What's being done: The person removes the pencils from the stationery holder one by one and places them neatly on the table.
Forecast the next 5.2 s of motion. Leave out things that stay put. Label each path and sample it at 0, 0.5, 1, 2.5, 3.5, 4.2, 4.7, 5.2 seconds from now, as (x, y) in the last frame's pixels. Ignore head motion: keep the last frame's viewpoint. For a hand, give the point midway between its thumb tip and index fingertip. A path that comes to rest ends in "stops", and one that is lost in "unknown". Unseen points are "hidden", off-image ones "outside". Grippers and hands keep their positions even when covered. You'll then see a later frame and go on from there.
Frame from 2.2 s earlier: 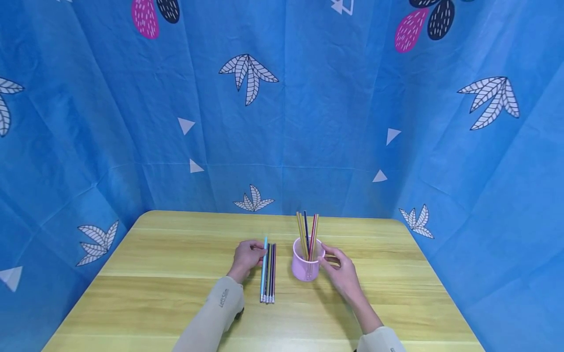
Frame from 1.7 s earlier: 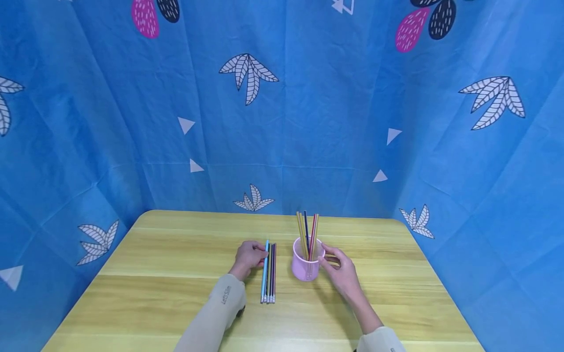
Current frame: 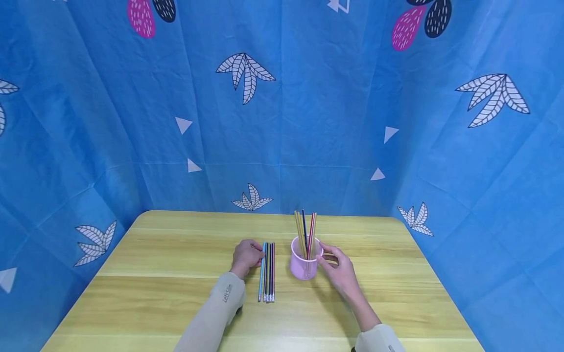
yellow pencil: (300, 240) (300, 240) (300, 240) (301, 240) (299, 235) (294, 228) (290, 224) (288, 223)
left hand: (265, 251) (265, 250) (269, 242) (302, 229) (299, 223) (293, 218) (288, 215) (284, 212)

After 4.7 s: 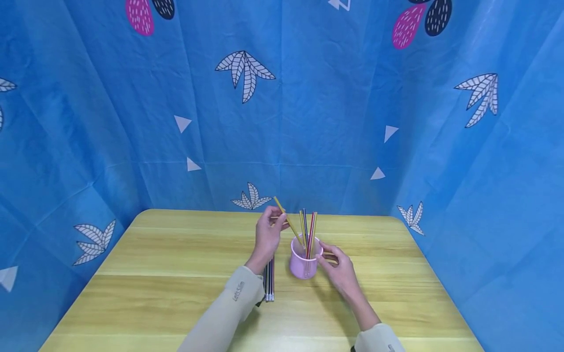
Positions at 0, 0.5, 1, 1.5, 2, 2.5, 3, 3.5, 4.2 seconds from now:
yellow pencil: (290, 223) (288, 222) (279, 220) (273, 224) (265, 230) (260, 240) (255, 247) (251, 250) (252, 261)
left hand: (287, 214) (284, 210) (276, 209) (269, 211) (265, 214) (262, 221) (258, 230) (254, 232) (255, 244)

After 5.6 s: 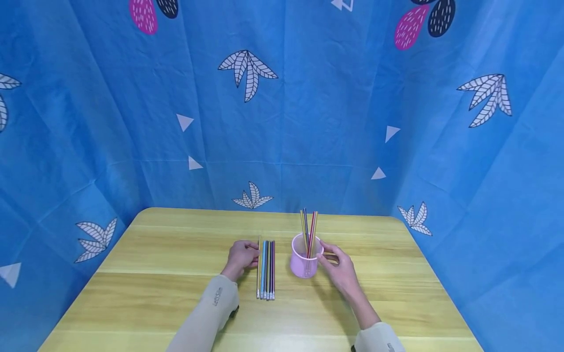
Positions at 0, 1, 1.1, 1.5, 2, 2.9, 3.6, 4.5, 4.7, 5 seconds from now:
yellow pencil: (259, 267) (262, 266) (261, 266) (262, 267) (263, 267) (263, 267) (265, 248) stops
left hand: (262, 249) (263, 250) (263, 250) (263, 251) (262, 251) (263, 251) (269, 242) (294, 231) (298, 231) (301, 229)

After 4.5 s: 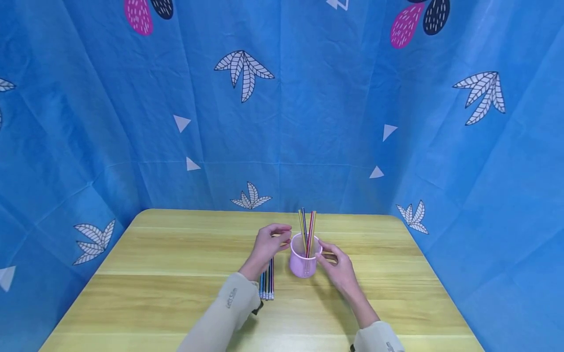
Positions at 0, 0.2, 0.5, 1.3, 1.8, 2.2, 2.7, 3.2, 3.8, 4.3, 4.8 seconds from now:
yellow pencil: (303, 237) (303, 237) (303, 237) (304, 237) (305, 236) (305, 237) (305, 236) (301, 233) (297, 230) (294, 226) (288, 222)
left hand: (292, 230) (297, 230) (299, 228) (303, 224) (306, 223) (305, 223) (306, 222) (301, 219) (297, 216) (292, 211) (285, 206)

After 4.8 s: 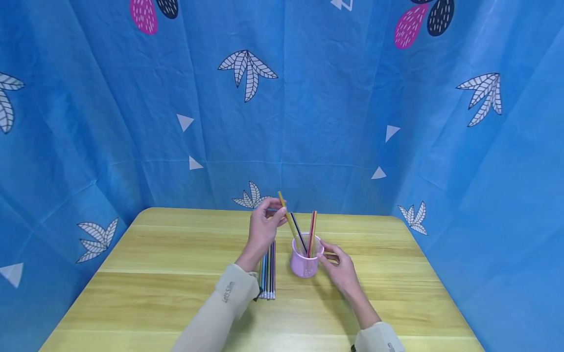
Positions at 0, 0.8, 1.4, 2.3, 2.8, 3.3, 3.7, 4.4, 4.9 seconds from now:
yellow pencil: (290, 222) (264, 235) (256, 246) (252, 259) (255, 265) (257, 267) stops
left hand: (288, 206) (262, 214) (256, 221) (252, 236) (254, 243) (260, 244) (261, 244) stops

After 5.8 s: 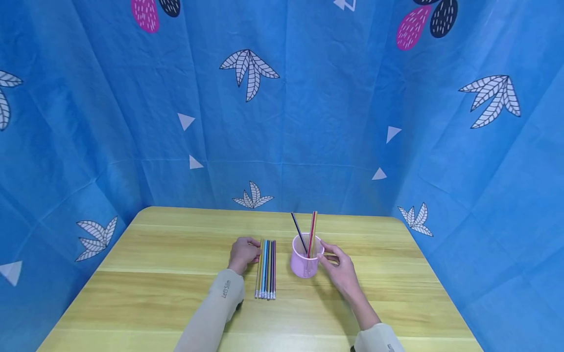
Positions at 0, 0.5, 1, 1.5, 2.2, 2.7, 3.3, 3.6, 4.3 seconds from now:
dark blue pencil: (301, 238) (301, 238) (301, 238) (301, 238) (302, 237) (299, 235) (297, 233) (295, 231) (288, 225)
left hand: (263, 248) (262, 245) (271, 233) (292, 228) (302, 230) (299, 228) (296, 225) (294, 224) (285, 217)

